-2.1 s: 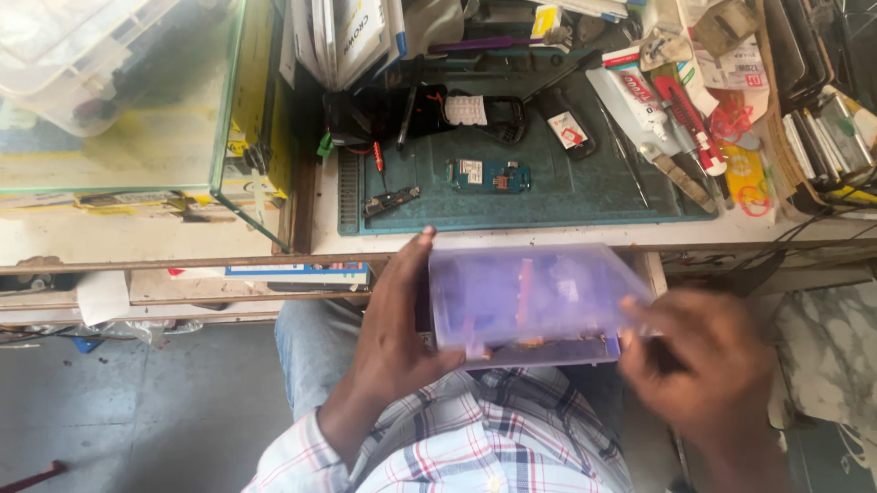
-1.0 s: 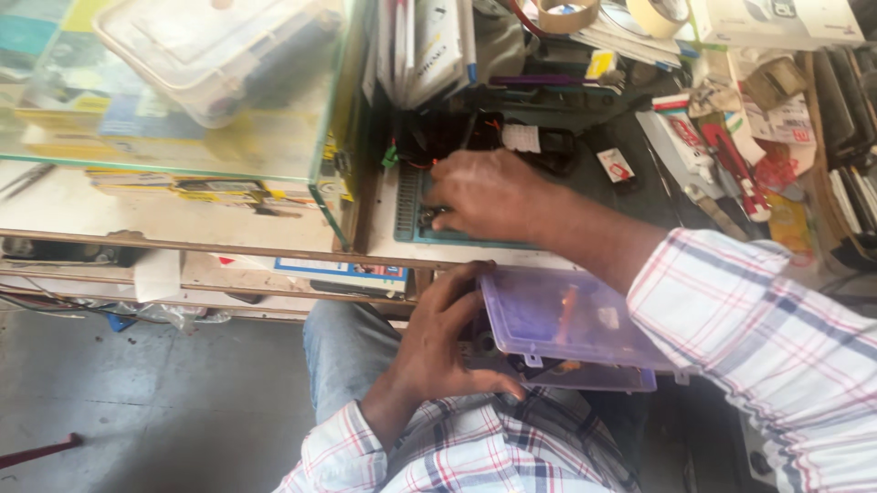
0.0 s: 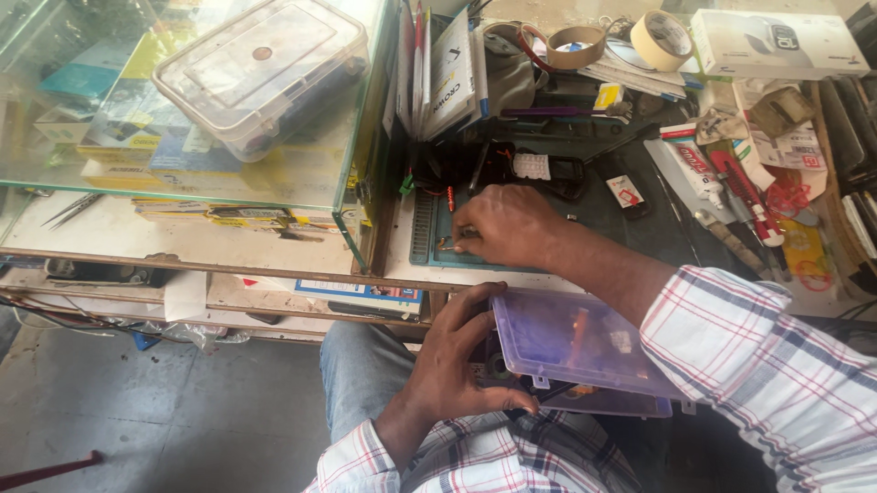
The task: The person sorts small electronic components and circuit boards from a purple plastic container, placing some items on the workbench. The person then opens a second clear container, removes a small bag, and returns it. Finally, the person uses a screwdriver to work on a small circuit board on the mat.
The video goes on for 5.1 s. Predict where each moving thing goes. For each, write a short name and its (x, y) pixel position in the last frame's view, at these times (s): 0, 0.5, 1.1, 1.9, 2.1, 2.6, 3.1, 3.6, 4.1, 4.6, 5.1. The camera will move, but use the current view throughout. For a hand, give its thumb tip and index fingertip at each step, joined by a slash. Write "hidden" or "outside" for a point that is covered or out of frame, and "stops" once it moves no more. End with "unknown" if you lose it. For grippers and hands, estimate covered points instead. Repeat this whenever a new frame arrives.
purple plastic container: (585, 352) (583, 351) (592, 356) (585, 345) (581, 344) (579, 344) (578, 334) (576, 337) (583, 339) (588, 347) (598, 352)
small black electronic part: (463, 236) (470, 224) (538, 194) (713, 390) (659, 387) (648, 371) (614, 365) (616, 364) (619, 363) hidden hidden
left hand: (531, 419)/(511, 308) (530, 418)/(511, 307) (534, 422)/(512, 305) (542, 407)/(513, 287) (541, 406)/(509, 286) (538, 406)/(506, 286) (539, 405)/(505, 281) (535, 403)/(503, 282) (540, 402)/(501, 278) (539, 393)/(493, 283) (518, 425)/(514, 302)
right hand: (463, 251)/(465, 241) (462, 237)/(459, 228) (528, 212)/(528, 201) (679, 394)/(684, 370) (636, 393)/(635, 370) (647, 385)/(635, 355) (587, 382)/(589, 332) (564, 392)/(568, 340) (619, 375)/(623, 341) (689, 357)/(715, 327) (708, 391)/(673, 327)

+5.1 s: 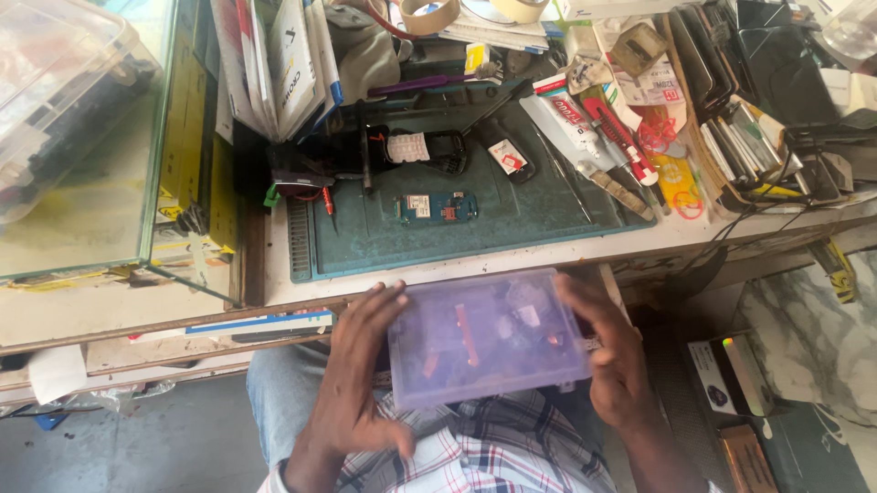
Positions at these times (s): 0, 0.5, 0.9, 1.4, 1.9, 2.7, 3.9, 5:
left hand: (411, 441)/(399, 303) (462, 419)/(426, 308) (451, 425)/(421, 294) (454, 420)/(420, 296) (464, 435)/(405, 293) (442, 418)/(405, 296) (447, 424)/(416, 306) (460, 425)/(426, 316)
right hand: (594, 353)/(562, 290) (523, 405)/(514, 327) (537, 404)/(515, 336) (533, 399)/(516, 337) (572, 364)/(583, 341) (527, 403)/(538, 343) (536, 396)/(544, 341) (503, 428)/(493, 382)

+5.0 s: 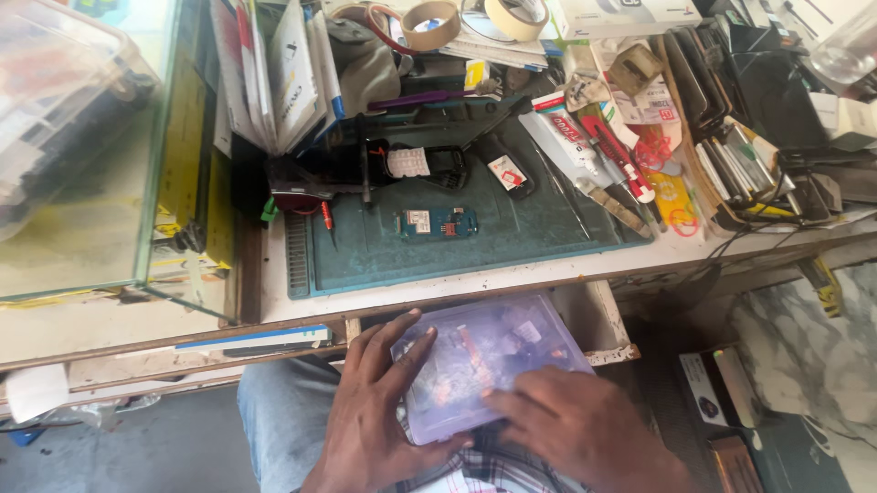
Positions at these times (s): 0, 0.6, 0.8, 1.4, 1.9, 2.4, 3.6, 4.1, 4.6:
purple plastic container: (491, 364) (673, 201) (701, 5) outside outside stops
clear plastic lidded container: (48, 112) (48, 112) (48, 112) (48, 112) (48, 112) (10, 117) hidden outside outside
left hand: (459, 443)/(426, 332) (481, 403)/(440, 311) (500, 417)/(453, 314) (506, 426)/(451, 322) (496, 417)/(453, 329) (483, 418)/(447, 338) (490, 421)/(457, 340) (488, 416)/(457, 342) (481, 406)/(462, 347)
right hand: (503, 447)/(493, 400) (738, 259)/(776, 217) (743, 57)/(776, 21) (649, 38)/(664, 8) (372, 72)/(385, 51) (111, 87)/(73, 60) unknown

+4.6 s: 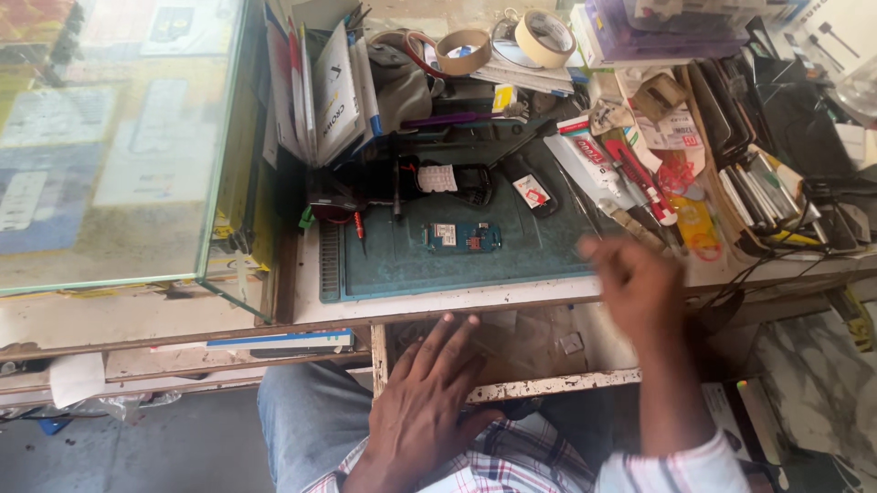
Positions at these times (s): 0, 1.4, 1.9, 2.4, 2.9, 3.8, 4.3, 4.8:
thin metal screwdriver tool: (578, 205) (578, 205) (578, 205) (580, 192) (566, 221) (552, 232) (558, 241) (554, 240)
left hand: (496, 418)/(479, 359) (460, 257)/(450, 209) (460, 255)/(454, 223) (455, 257)/(449, 224) (454, 258)/(453, 221) (436, 260)/(444, 227) (424, 257)/(439, 225) (422, 256)/(438, 227)
right hand: (585, 252)/(587, 250) (535, 310)/(544, 304) (570, 274)/(575, 272) (590, 216)/(600, 211) (540, 218)/(542, 213) (523, 232)/(522, 222) (517, 245)/(518, 238) (515, 245)/(515, 237)

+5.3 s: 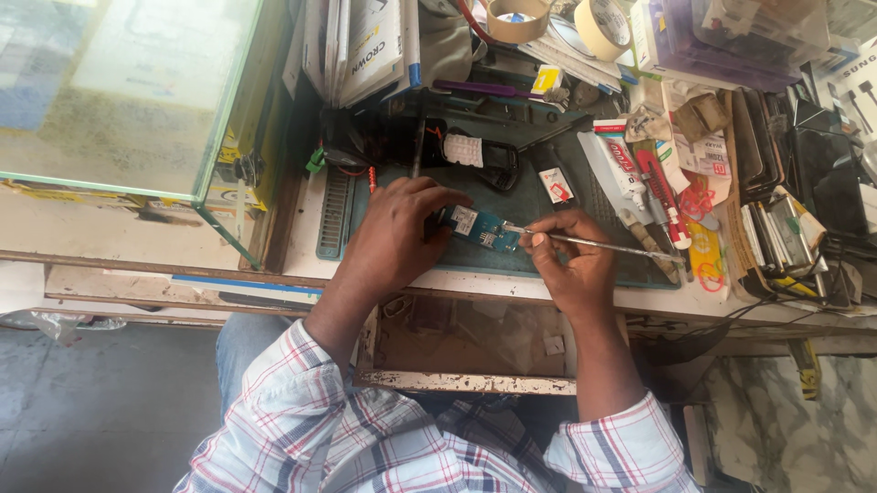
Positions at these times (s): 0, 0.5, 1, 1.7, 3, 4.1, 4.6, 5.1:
thin metal screwdriver tool: (593, 242) (592, 243) (589, 242) (602, 238) (605, 242) (603, 255) (632, 251) (653, 227)
left hand: (441, 230)/(465, 203) (441, 233)/(463, 202) (447, 234)/(466, 202) (461, 234)/(466, 195) (467, 239)/(473, 190) (466, 236)/(467, 196) (464, 239)/(465, 198) (458, 242)/(459, 208)
right hand: (535, 235)/(538, 230) (534, 234)/(537, 229) (537, 234)/(540, 229) (545, 227)/(544, 217) (550, 222)/(545, 212) (549, 220)/(543, 209) (591, 224)/(590, 218) (604, 232)/(624, 261)

